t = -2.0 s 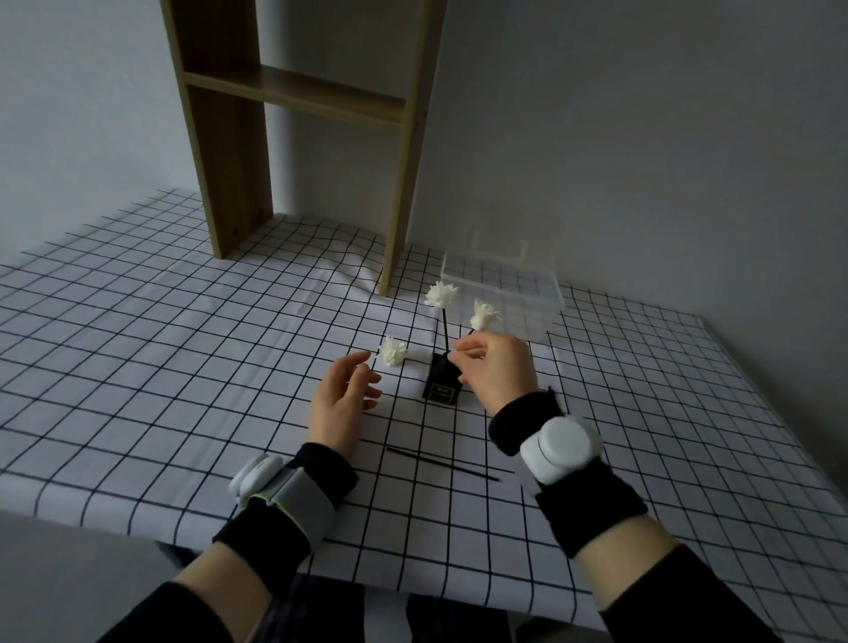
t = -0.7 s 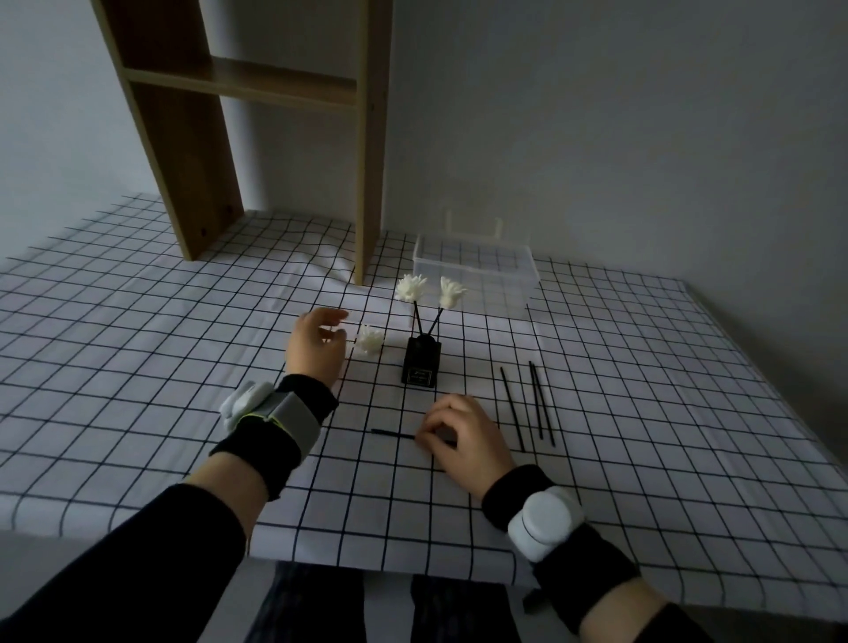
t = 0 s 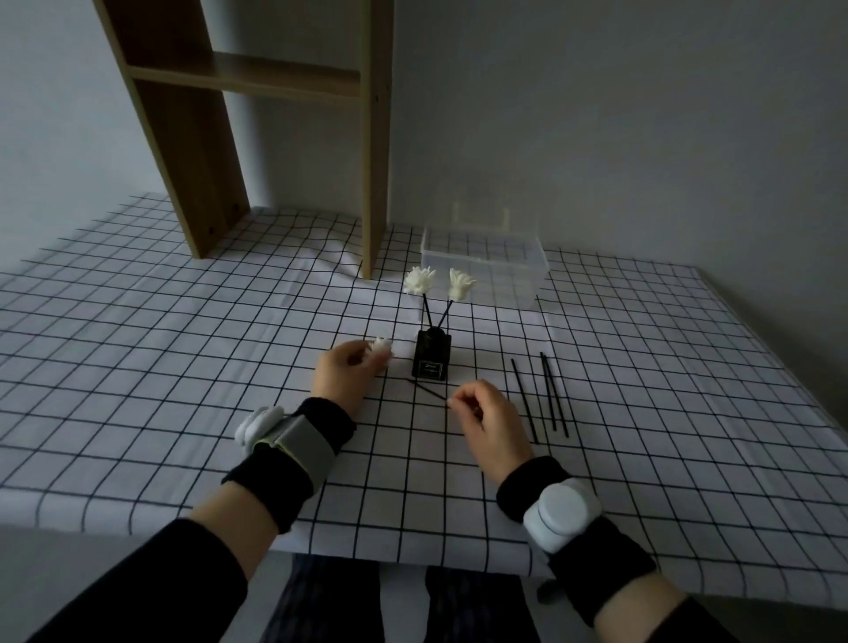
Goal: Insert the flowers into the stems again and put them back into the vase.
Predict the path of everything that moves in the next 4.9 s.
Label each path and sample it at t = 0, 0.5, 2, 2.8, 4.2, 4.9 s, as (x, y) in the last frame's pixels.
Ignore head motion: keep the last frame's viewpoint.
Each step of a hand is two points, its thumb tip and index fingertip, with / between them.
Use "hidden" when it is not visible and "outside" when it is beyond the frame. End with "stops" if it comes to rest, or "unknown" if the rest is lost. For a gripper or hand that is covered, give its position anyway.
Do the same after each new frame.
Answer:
white flower head: (380, 347) (401, 369) (411, 374) (491, 229) (422, 312) (383, 193)
single black stem: (443, 396) (441, 393) (438, 402) (467, 294) hidden hidden
black square vase with flowers: (432, 355) (432, 355) (432, 355) (432, 355) (432, 355) (401, 253)
left hand: (388, 347)/(386, 359) (390, 361)/(395, 372) (408, 373)/(405, 374) (345, 346)/(368, 340) (394, 365)/(398, 354) (377, 269)/(389, 239)
right hand: (450, 399)/(453, 402) (454, 396)/(457, 395) (446, 405)/(445, 399) (471, 284)/(472, 284) (431, 370)/(451, 333) (405, 267)/(414, 239)

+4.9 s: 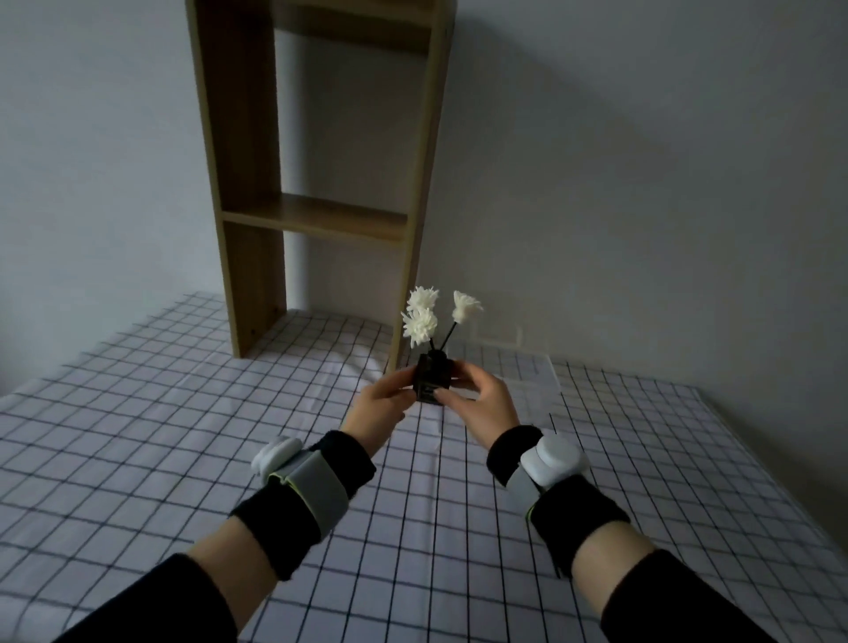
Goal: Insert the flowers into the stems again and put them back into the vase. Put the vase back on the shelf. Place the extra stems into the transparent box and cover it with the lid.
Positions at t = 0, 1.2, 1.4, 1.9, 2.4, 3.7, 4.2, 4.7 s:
white flower head: (419, 325) (305, 140) stops
black square vase with flowers: (432, 378) (326, 200) stops
bunch of black stems: (563, 522) (563, 522) (563, 522) (563, 522) (563, 522) (556, 505) (560, 513) (547, 378)
left hand: (411, 393)/(423, 366) (294, 211)/(318, 193) (296, 213)/(317, 194) (303, 204)/(312, 194) (387, 317)/(391, 311) (436, 433)/(443, 425) (433, 423)/(442, 415) (447, 366)/(449, 358)
right hand: (435, 390)/(443, 364) (322, 207)/(337, 200) (323, 207)/(334, 203) (333, 220)/(352, 202) (483, 388)/(490, 383) (557, 503)/(559, 505) (556, 500)/(563, 502) (541, 377)/(541, 381)

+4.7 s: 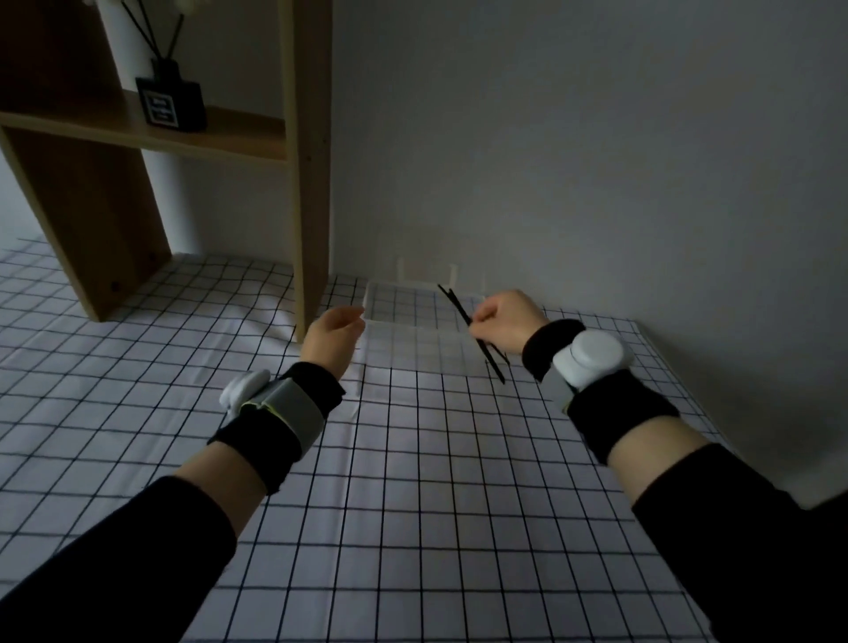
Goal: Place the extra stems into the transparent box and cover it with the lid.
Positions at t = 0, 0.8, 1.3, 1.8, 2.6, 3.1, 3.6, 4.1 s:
bunch of black stems: (474, 331) (418, 333) (432, 361) stops
left hand: (360, 320)/(364, 309) (366, 307)/(370, 291) (365, 307)/(372, 291) (362, 306)/(369, 290) (353, 301)/(362, 292) (400, 311)/(400, 284) (398, 321)/(406, 297) (394, 327)/(404, 298)
right hand: (471, 328)/(471, 332) (418, 331)/(416, 335) (434, 346)/(433, 347) (494, 271)/(487, 279) (511, 274)/(494, 277) (476, 312)/(481, 300) (432, 332)/(481, 301) (433, 333)/(484, 299)

